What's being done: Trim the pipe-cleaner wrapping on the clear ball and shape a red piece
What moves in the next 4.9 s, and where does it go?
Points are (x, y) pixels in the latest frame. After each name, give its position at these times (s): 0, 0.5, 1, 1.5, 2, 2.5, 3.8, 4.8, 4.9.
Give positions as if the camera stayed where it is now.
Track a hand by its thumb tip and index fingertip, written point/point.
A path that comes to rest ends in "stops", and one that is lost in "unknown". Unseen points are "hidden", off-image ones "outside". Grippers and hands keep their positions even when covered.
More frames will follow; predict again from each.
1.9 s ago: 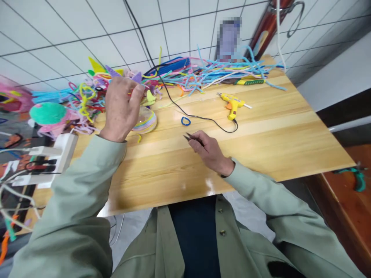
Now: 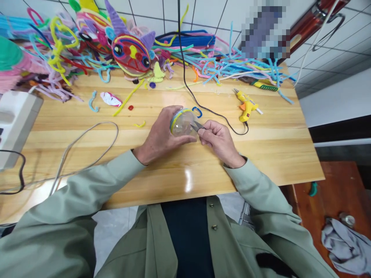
clear plastic ball wrapped with pipe cleaners: (184, 124) (184, 126) (185, 127) (182, 120) (177, 117) (177, 117) (180, 125) (172, 129) (172, 129)
small dark thread snips: (198, 127) (196, 132) (205, 123) (202, 132) (197, 137) (199, 137) (198, 124) (213, 122) (215, 120)
left hand: (195, 140)/(183, 109) (195, 139)/(187, 111) (196, 143)/(186, 112) (180, 116)/(176, 118) (226, 72)/(207, 71) (190, 84)/(180, 79) (185, 129)/(179, 107) (178, 125)/(178, 112) (175, 123)/(180, 112)
right hand: (195, 130)/(203, 136) (193, 133)/(200, 140) (202, 125)/(208, 134) (199, 134)/(203, 138) (194, 137)/(196, 136) (196, 136)/(198, 133) (190, 128)/(189, 116) (210, 124)/(213, 125) (208, 125)/(207, 126)

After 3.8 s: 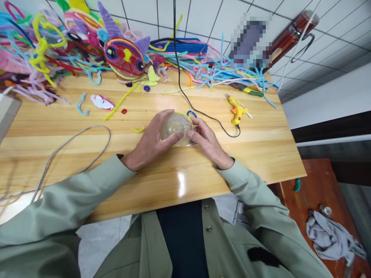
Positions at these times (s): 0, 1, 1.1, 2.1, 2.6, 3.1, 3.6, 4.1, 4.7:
clear plastic ball wrapped with pipe cleaners: (177, 129) (171, 134) (171, 133) (176, 137) (177, 136) (178, 135) (176, 133) stops
small dark thread snips: (194, 127) (208, 125) (210, 123) (195, 140) (187, 140) (187, 139) (188, 137) (185, 136) (189, 137)
left hand: (182, 132)/(175, 110) (175, 129)/(174, 116) (172, 127)/(176, 116) (184, 143)/(177, 119) (187, 149)/(178, 117) (188, 147)/(177, 123) (187, 146)/(173, 119) (186, 145)/(171, 118) (187, 142)/(177, 120)
right hand: (186, 131)/(184, 120) (205, 127)/(208, 128) (204, 128)/(202, 129) (192, 136)/(193, 144) (186, 142)/(191, 149) (186, 142)/(188, 149) (186, 136)/(190, 146) (185, 138)/(188, 149) (188, 139)/(190, 148)

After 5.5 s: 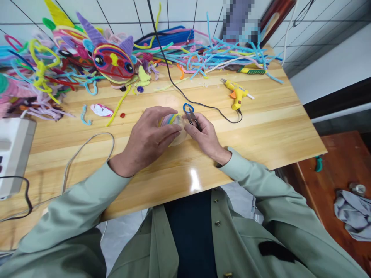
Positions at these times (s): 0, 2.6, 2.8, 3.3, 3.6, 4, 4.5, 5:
small dark thread snips: (192, 119) (184, 123) (181, 125) (181, 123) (180, 125) (179, 128) (179, 131) (175, 127)
right hand: (182, 123)/(183, 119) (183, 125)/(187, 130) (180, 128)/(185, 132) (182, 126)/(187, 130) (180, 129)/(186, 132) (178, 132)/(184, 136) (176, 132)/(183, 137) (176, 129)/(183, 136)

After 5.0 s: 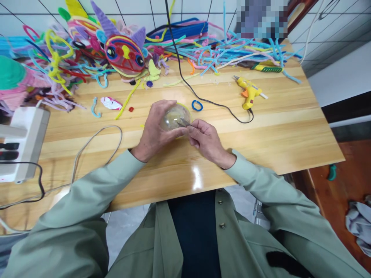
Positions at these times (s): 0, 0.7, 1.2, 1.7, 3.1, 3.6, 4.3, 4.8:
clear plastic ball wrapped with pipe cleaners: (176, 120) (177, 119) (177, 119) (177, 120) (177, 120) (176, 121) (186, 110) (184, 119)
small dark thread snips: (184, 124) (186, 128) (187, 126) (187, 124) (189, 120) (192, 122) (201, 120) (206, 113)
left hand: (186, 140)/(178, 103) (188, 143)/(181, 103) (189, 137)/(181, 105) (189, 135)/(180, 105) (190, 134)/(177, 105) (189, 125)/(184, 115) (204, 66)/(194, 57) (188, 130)/(178, 106)
right hand: (185, 126)/(191, 133) (187, 131)/(194, 135) (187, 129)/(193, 135) (187, 126)/(194, 134) (190, 120)/(196, 130) (191, 124)/(198, 131) (202, 120)/(202, 128) (205, 108)/(208, 122)

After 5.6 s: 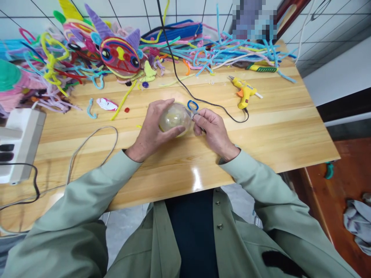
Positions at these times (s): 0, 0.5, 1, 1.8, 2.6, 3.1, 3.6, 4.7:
small dark thread snips: (192, 115) (183, 124) (182, 125) (182, 124) (181, 124) (182, 124) (195, 111) (195, 121)
left hand: (184, 132)/(176, 101) (184, 137)/(175, 99) (185, 139)/(175, 100) (183, 135)/(174, 102) (181, 140)/(172, 99) (184, 138)/(173, 102) (185, 134)/(170, 98) (200, 77)/(194, 75)
right hand: (192, 113)/(196, 123) (183, 126)/(190, 131) (182, 128)/(190, 134) (183, 126)/(189, 133) (181, 126)/(189, 134) (182, 124)/(187, 132) (194, 112)/(197, 122) (181, 126)/(188, 118)

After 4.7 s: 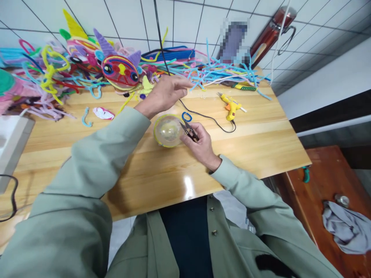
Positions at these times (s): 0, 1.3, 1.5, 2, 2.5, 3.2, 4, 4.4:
small dark thread snips: (190, 131) (189, 126) (189, 125) (193, 123) (183, 132) stops
left hand: (194, 93)/(189, 91) (175, 130)/(174, 114) (171, 124)/(177, 112) (184, 138)/(175, 111) (184, 139)/(176, 112) (184, 140)/(174, 110) (183, 137)/(174, 115) (183, 138)/(172, 113)
right hand: (177, 136)/(183, 128) (185, 130)/(184, 127) (185, 129)/(185, 127) (189, 126)/(193, 132) (181, 134)/(189, 140) stops

